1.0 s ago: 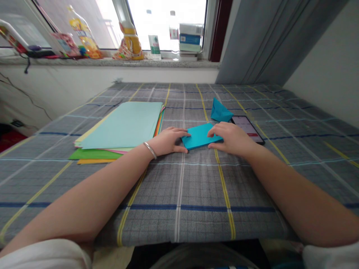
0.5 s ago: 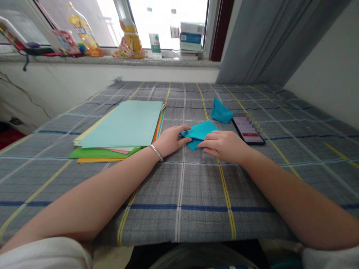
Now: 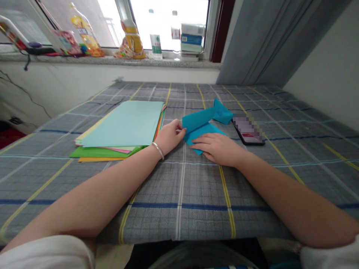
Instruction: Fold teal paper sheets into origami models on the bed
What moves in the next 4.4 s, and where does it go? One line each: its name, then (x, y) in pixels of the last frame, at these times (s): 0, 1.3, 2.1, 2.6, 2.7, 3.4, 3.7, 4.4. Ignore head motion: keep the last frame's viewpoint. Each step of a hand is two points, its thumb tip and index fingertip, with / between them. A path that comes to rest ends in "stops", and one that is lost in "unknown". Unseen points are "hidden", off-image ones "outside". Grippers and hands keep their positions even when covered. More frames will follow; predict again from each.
left hand: (186, 129)/(181, 132) (190, 138)/(183, 112) (190, 139)/(189, 119) (194, 144)/(195, 131) (194, 145)/(196, 133) (190, 137)/(194, 133) (195, 147)/(197, 134) (195, 145)/(202, 140)
right hand: (204, 152)/(191, 148) (208, 146)/(212, 152) (205, 138)/(209, 142) (205, 138)/(209, 139) (205, 138)/(210, 140) (205, 137)/(209, 139) stops

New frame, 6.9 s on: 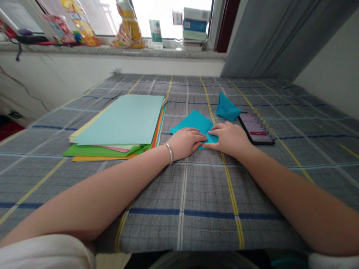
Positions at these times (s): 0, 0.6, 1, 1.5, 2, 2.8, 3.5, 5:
left hand: (204, 144)/(207, 141) (204, 148)/(207, 141) (203, 148)/(208, 138) (199, 149)/(204, 135) (193, 150)/(201, 133) (192, 149)/(200, 133) (199, 146)/(202, 138) (192, 126)/(190, 128)
right hand: (203, 145)/(210, 136) (211, 147)/(214, 132) (218, 147)/(219, 129) (225, 146)/(222, 129) (232, 147)/(225, 129) (231, 143)/(211, 127) (209, 143)/(205, 141) (223, 127)/(221, 129)

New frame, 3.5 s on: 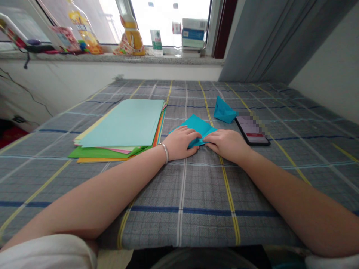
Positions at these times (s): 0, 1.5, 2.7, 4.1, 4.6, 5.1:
left hand: (197, 147)/(200, 139) (191, 128)/(189, 130) (199, 135)/(196, 138) (193, 134)/(190, 136) stops
right hand: (207, 144)/(204, 143) (220, 129)/(218, 130) (204, 137)/(206, 140) (213, 133)/(215, 135) (222, 127)/(224, 130) (223, 128)/(224, 130)

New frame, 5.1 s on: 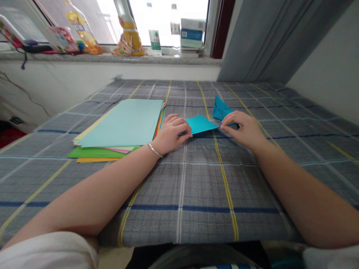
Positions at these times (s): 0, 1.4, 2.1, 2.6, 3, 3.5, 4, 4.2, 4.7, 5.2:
teal paper sheet: (199, 125) (191, 97) (201, 126) (202, 136) (203, 139) (203, 140) (201, 139) stops
left hand: (192, 134)/(189, 135) (179, 114)/(179, 113) (178, 121)/(167, 108) (186, 133)/(183, 112) (198, 146)/(197, 132) (197, 147)/(197, 132) (193, 145)/(194, 132) (194, 147)/(200, 133) (194, 156)/(200, 134) (198, 151)/(197, 134)
right hand: (221, 127)/(223, 129) (211, 129)/(215, 116) (212, 129)/(215, 130) (215, 138)/(219, 137) (217, 139)/(223, 116) (227, 145)/(214, 132) (217, 152)/(211, 154) (214, 150)/(208, 152) (210, 139)/(209, 138) (208, 139)/(209, 138)

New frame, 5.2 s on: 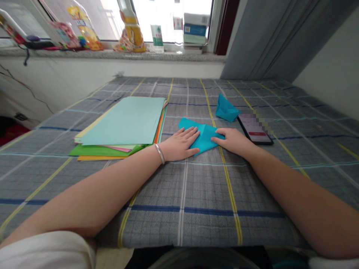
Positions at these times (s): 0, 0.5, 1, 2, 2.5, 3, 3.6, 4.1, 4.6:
left hand: (200, 150)/(199, 133) (200, 154)/(200, 133) (198, 152)/(202, 135) (199, 144)/(201, 131) (196, 142)/(196, 129) (202, 147)/(200, 131) stops
right hand: (211, 139)/(211, 137) (210, 139)/(212, 135) (210, 138)/(204, 133) (219, 144)/(218, 144) (214, 136)/(218, 141) (211, 136)/(214, 137) (210, 136)/(214, 138) (208, 145)/(207, 146) (206, 155)/(200, 156)

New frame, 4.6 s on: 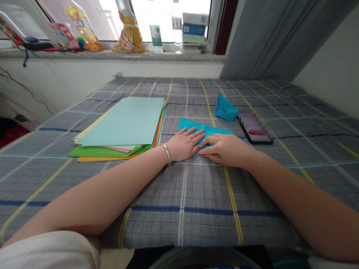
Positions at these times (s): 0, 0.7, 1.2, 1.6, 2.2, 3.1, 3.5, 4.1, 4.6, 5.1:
left hand: (203, 147)/(206, 135) (197, 154)/(203, 136) stops
right hand: (205, 155)/(200, 156) (206, 155)/(199, 157) (206, 156)/(199, 157) (208, 156)/(199, 157) (210, 155)/(204, 156) (224, 145)/(230, 150) (227, 143)/(232, 148) (234, 137)/(239, 143) (225, 142)/(233, 140) (210, 150)/(202, 147)

